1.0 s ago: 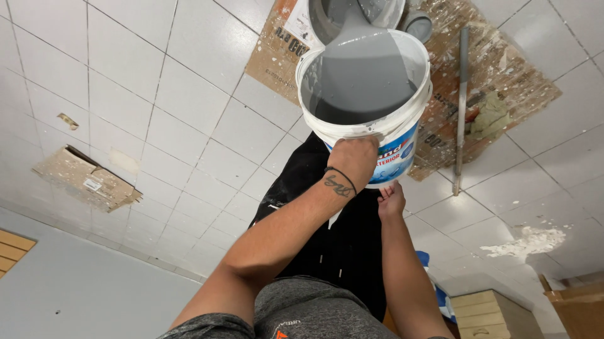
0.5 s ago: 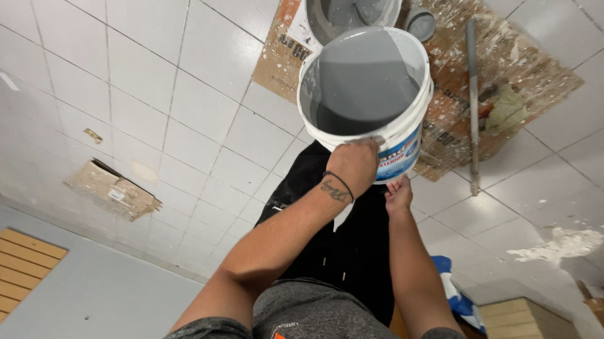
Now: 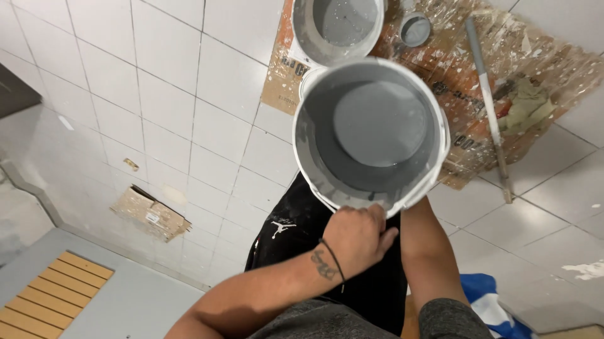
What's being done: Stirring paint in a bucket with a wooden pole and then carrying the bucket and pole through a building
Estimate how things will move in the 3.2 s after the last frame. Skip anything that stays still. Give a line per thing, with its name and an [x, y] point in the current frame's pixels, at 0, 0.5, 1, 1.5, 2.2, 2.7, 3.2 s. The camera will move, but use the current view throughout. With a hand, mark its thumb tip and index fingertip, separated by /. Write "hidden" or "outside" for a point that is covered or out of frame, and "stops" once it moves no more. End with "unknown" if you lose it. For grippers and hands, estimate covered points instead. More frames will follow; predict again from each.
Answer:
white paint bucket with blue label and handle: [370, 135] [398, 159] [414, 142] [415, 139] [403, 145] stops
wooden pole with gray painted end: [490, 111] [490, 111] [490, 111] [490, 111] [490, 111] [475, 108] [490, 121]
left hand: [395, 235]/[376, 231] [438, 266]/[419, 255] [447, 210]/[433, 204] [443, 207]/[431, 199] [385, 49]/[385, 40] unknown
right hand: [412, 155]/[404, 159] [443, 170]/[433, 171] [462, 176]/[453, 176] [458, 156]/[450, 155] [477, 158]/[497, 155] [480, 148]/[494, 146] [494, 154]/[498, 154]

